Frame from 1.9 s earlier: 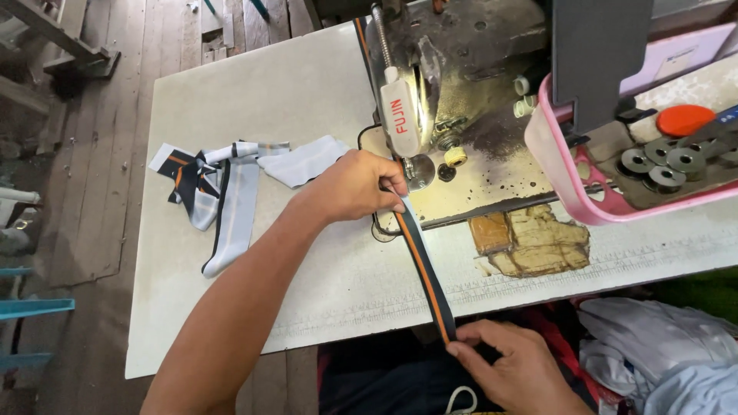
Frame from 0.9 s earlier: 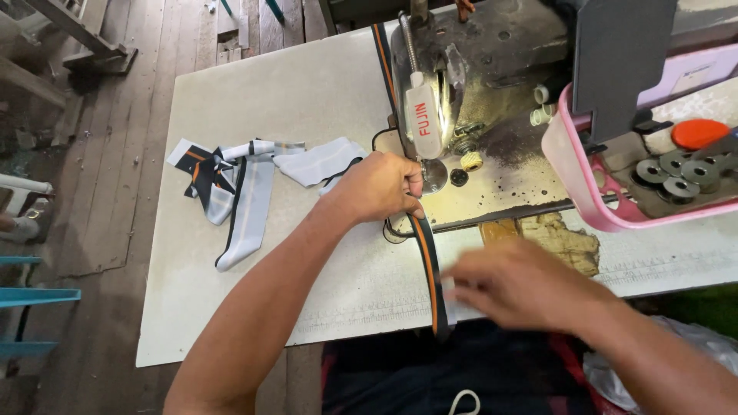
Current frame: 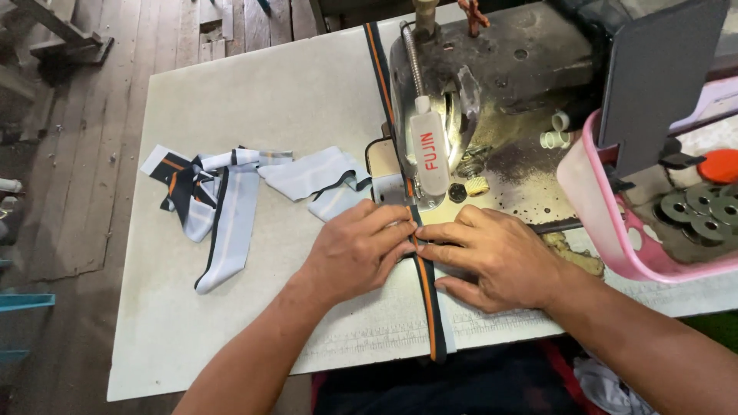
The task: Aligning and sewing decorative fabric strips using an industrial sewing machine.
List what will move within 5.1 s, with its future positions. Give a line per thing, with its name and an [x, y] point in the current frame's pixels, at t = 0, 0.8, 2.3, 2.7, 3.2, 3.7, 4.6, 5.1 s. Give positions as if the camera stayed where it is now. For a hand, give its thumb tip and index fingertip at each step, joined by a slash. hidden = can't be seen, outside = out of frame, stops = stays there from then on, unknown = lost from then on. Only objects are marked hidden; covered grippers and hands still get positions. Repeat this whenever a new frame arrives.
black fabric strip with orange stripe: [417, 236] [414, 229] [415, 225] [411, 208] [410, 197] [409, 195] [409, 219] [411, 219]
left hand: [415, 241]/[417, 228] [404, 233]/[409, 223] [418, 249]/[410, 216] [418, 262]/[416, 217] [414, 263]/[419, 216] [415, 262]/[418, 218] [409, 269]/[408, 221] [402, 255]/[408, 218]
right hand: [434, 279]/[421, 253] [434, 276]/[417, 237] [434, 279]/[420, 229] [438, 275]/[423, 232] [442, 271]/[427, 228] [447, 270]/[430, 225] [431, 280]/[417, 237] [433, 278]/[419, 236]

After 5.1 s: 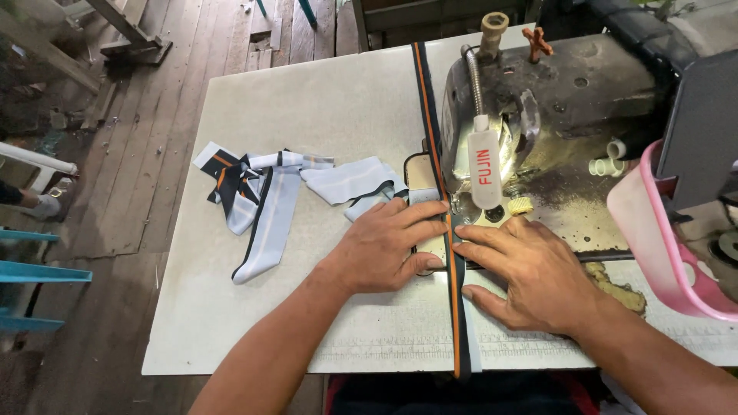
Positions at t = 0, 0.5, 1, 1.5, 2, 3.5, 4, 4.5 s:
left hand: [440, 260]/[447, 227] [449, 267]/[451, 243] [451, 264]/[448, 238] [449, 256]/[449, 231] [448, 256]/[450, 230] [450, 260]/[449, 227] [451, 262]/[448, 227] [449, 258]/[451, 222]
right hand: [466, 288]/[455, 245] [468, 287]/[457, 244] [468, 287]/[458, 242] [467, 276]/[458, 235] stops

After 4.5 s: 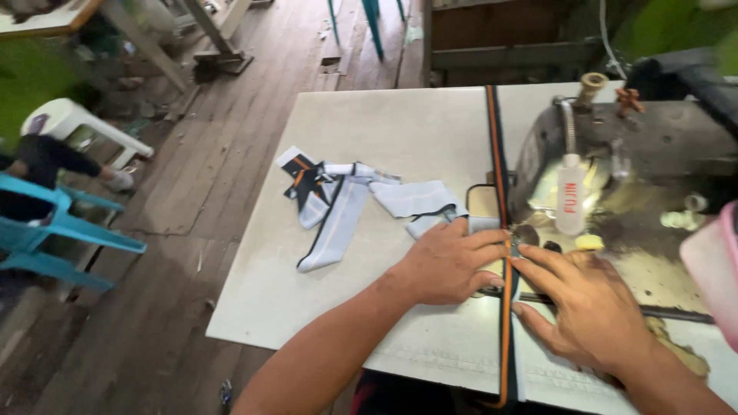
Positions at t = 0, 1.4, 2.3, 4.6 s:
black fabric strip with orange stripe: [509, 251] [500, 241] [500, 237] [517, 326]
left hand: [503, 280]/[507, 248] [506, 282]/[514, 252] [505, 280]/[515, 248] outside

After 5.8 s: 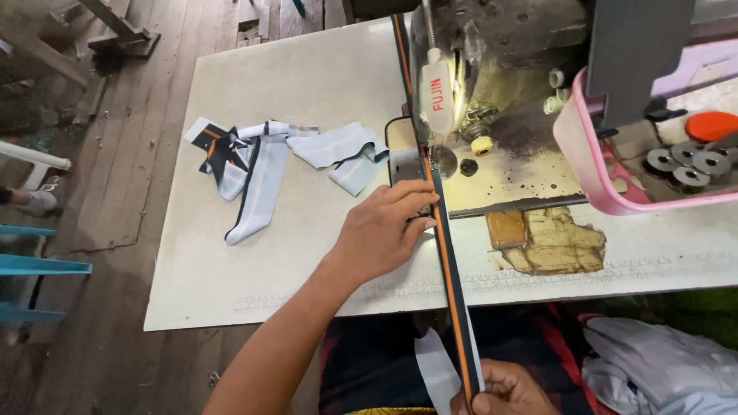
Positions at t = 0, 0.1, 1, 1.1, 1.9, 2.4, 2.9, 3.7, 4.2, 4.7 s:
black fabric strip with orange stripe: [441, 219] [440, 219] [440, 225] [440, 225] [445, 221] [446, 212] [441, 211] [439, 206] [435, 193] [433, 181]
left hand: [429, 218]/[436, 200] [437, 219]/[440, 201] [454, 290]/[455, 280] [463, 311]/[459, 308] [453, 332]/[463, 327] [471, 338]/[467, 336] [443, 229]/[439, 204] [451, 252]/[438, 212] [446, 255]/[434, 212] [439, 218]/[428, 179]
right hand: [473, 397]/[464, 395] [473, 393]/[462, 396] [468, 399]/[450, 411] [469, 400]/outside [488, 361]/[455, 345] [482, 325]/[461, 303] [456, 322]/[454, 312] [456, 324]/[450, 315] [453, 325]/[445, 318] [448, 274]/[439, 276]

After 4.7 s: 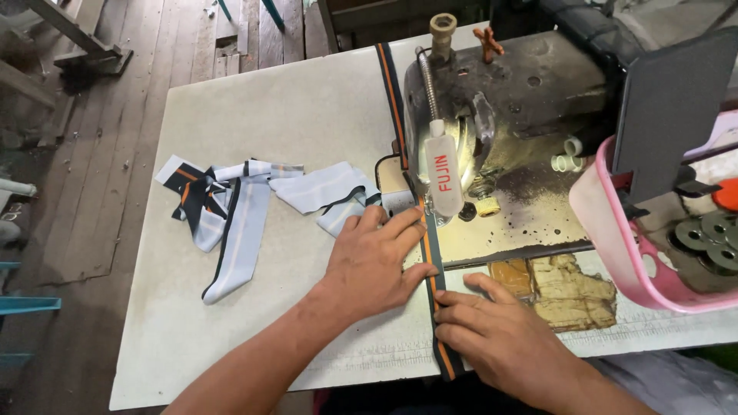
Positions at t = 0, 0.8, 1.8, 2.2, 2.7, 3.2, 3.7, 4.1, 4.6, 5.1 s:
black fabric strip with orange stripe: [427, 231] [424, 224] [437, 296] [432, 292] [434, 291] [432, 282] [421, 252] [424, 245] [429, 247] [433, 273]
left hand: [434, 269]/[421, 226] [422, 217]/[414, 184] [429, 326]/[430, 288] [444, 341]/[434, 298] [447, 343]/[433, 302] [446, 342]/[428, 286] [438, 324]/[417, 265] [435, 282]/[419, 226] [431, 256]/[420, 209] [410, 309]/[412, 274]
right hand: [448, 336]/[438, 338] [440, 278]/[427, 277] outside outside outside outside outside [447, 392]/[445, 387] [452, 377]/[466, 372] outside

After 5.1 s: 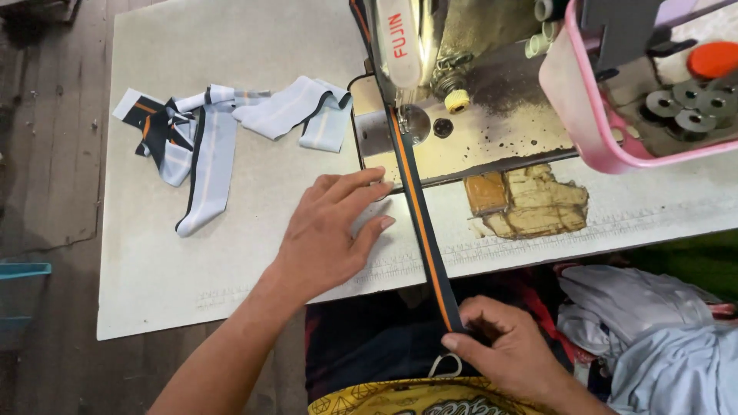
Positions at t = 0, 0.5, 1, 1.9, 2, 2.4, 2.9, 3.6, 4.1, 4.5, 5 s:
black fabric strip with orange stripe: [413, 190] [412, 203] [412, 203] [407, 188] [406, 181] [401, 161] [402, 153] [406, 188] [408, 192] [412, 191] [417, 205]
left hand: [388, 218]/[389, 184] [415, 228]/[409, 195] [415, 231]/[407, 197] [419, 237]/[404, 189] [417, 231]/[404, 183] [409, 196]/[397, 148] [404, 164]/[396, 123] [407, 220]/[404, 188] [417, 228]/[406, 196] [402, 220]/[408, 192] [424, 348]/[430, 337]
right hand: [446, 336]/[456, 336] [436, 370]/[440, 362] [435, 372]/[443, 363] [438, 371]/[433, 363] [444, 363]/[434, 350] [418, 324]/[433, 320] [409, 292]/[419, 288] [427, 351]/[435, 351] [429, 368]/[442, 361] [440, 372]/[442, 366] [458, 382]/[452, 376]

